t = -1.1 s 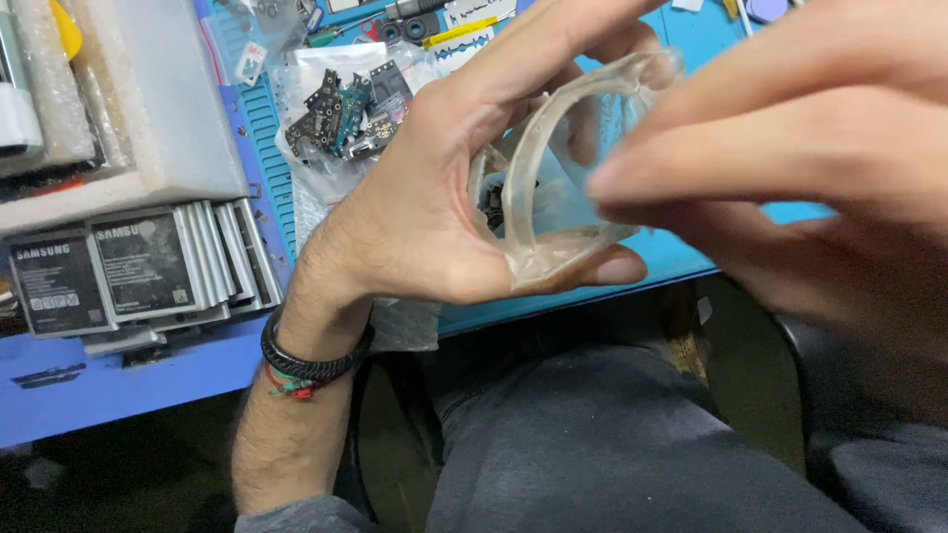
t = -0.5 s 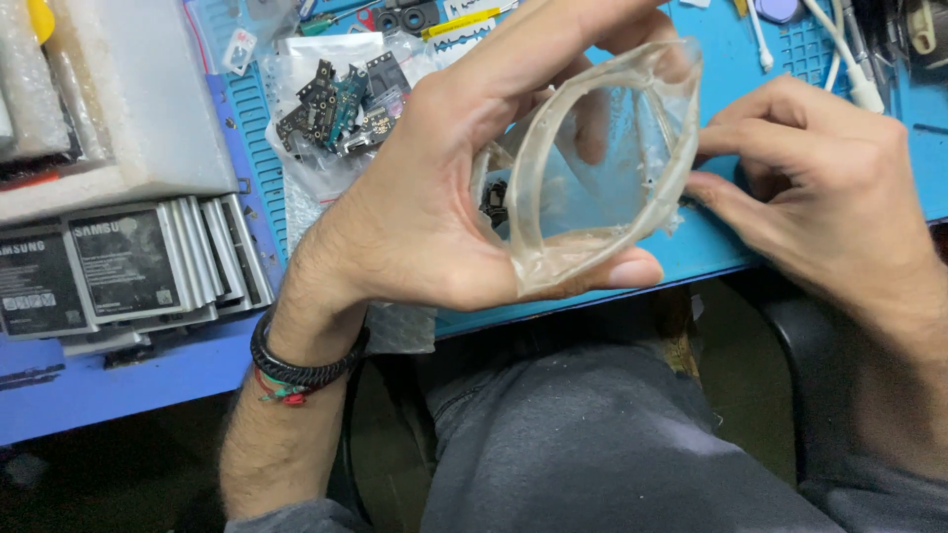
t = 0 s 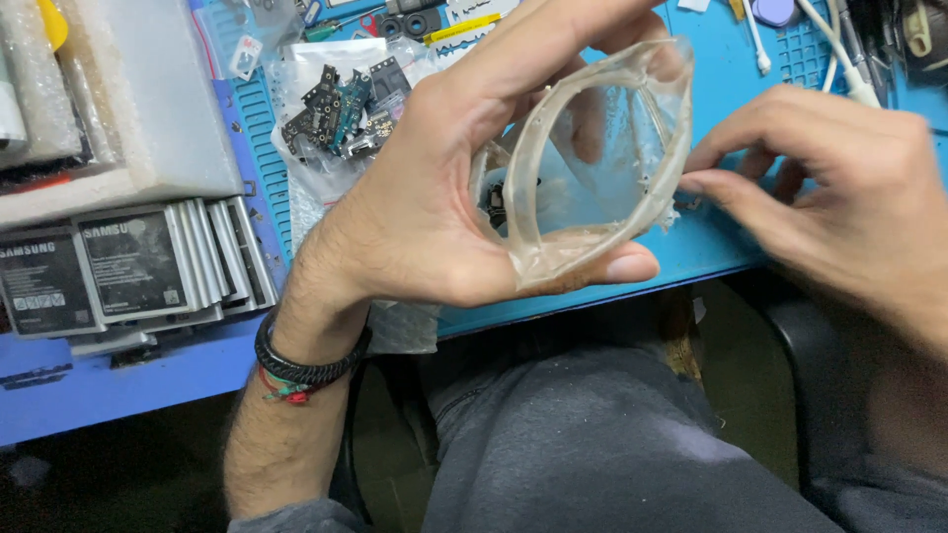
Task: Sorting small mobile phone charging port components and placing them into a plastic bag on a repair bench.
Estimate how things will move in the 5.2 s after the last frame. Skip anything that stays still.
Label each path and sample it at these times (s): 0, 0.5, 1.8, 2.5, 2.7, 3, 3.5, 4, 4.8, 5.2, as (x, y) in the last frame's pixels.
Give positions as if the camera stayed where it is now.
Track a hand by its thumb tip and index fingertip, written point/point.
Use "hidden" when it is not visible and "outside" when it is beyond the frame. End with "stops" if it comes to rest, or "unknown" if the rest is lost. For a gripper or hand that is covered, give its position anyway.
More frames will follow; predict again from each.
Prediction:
clear plastic zip bag: (597, 163) (589, 173) (596, 171) (595, 168) (599, 170) (588, 190) (596, 174) (601, 176) (598, 165) (599, 163)
small gold flex connector: (687, 203) (687, 203) (687, 203) (687, 203) (687, 203) (684, 204) (678, 206) (759, 156) hidden hidden
left hand: (644, 270)/outside (647, 281)/(652, 7) (646, 277)/(648, 16) (644, 274)/(650, 20) (648, 273)/(652, 7) (645, 283)/(655, 2) (647, 280)/(653, 26) (654, 285)/outside (645, 270)/(645, 5) (647, 267)/(648, 3)
right hand: (689, 166)/(698, 165) (786, 91)/(785, 63) (685, 168)/(697, 149) (684, 165)/(689, 163) (781, 117)/(778, 95) (831, 100)/(830, 55) (691, 199)/(691, 186) (763, 131)/(778, 150) (649, 205)/(663, 171) (800, 136)/(783, 114)

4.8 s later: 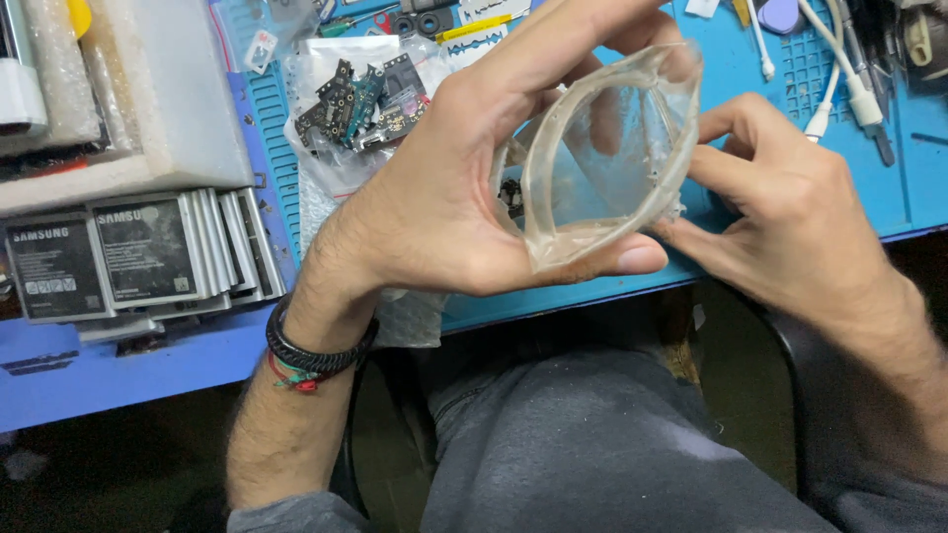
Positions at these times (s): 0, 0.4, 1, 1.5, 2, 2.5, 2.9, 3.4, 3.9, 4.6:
clear plastic zip bag: (609, 157) (610, 155) (611, 165) (617, 161) (606, 168) (605, 162) (591, 180) (614, 160) (602, 158) (609, 172)
left hand: (653, 259)/(658, 4) (654, 256)/(660, 2) (656, 273)/outside (662, 263)/outside (662, 275)/outside (663, 264)/outside (664, 271)/outside (657, 264)/(669, 14) (654, 260)/outside (645, 278)/outside
right hand: (653, 204)/(667, 171) (802, 140)/(786, 118) (734, 136)/(748, 96) (738, 155)/(728, 142) (754, 58)/(741, 30) (684, 77)/(696, 79) (769, 137)/(747, 100) (699, 178)/(692, 190) (783, 87)/(778, 122) (647, 231)/(655, 225)

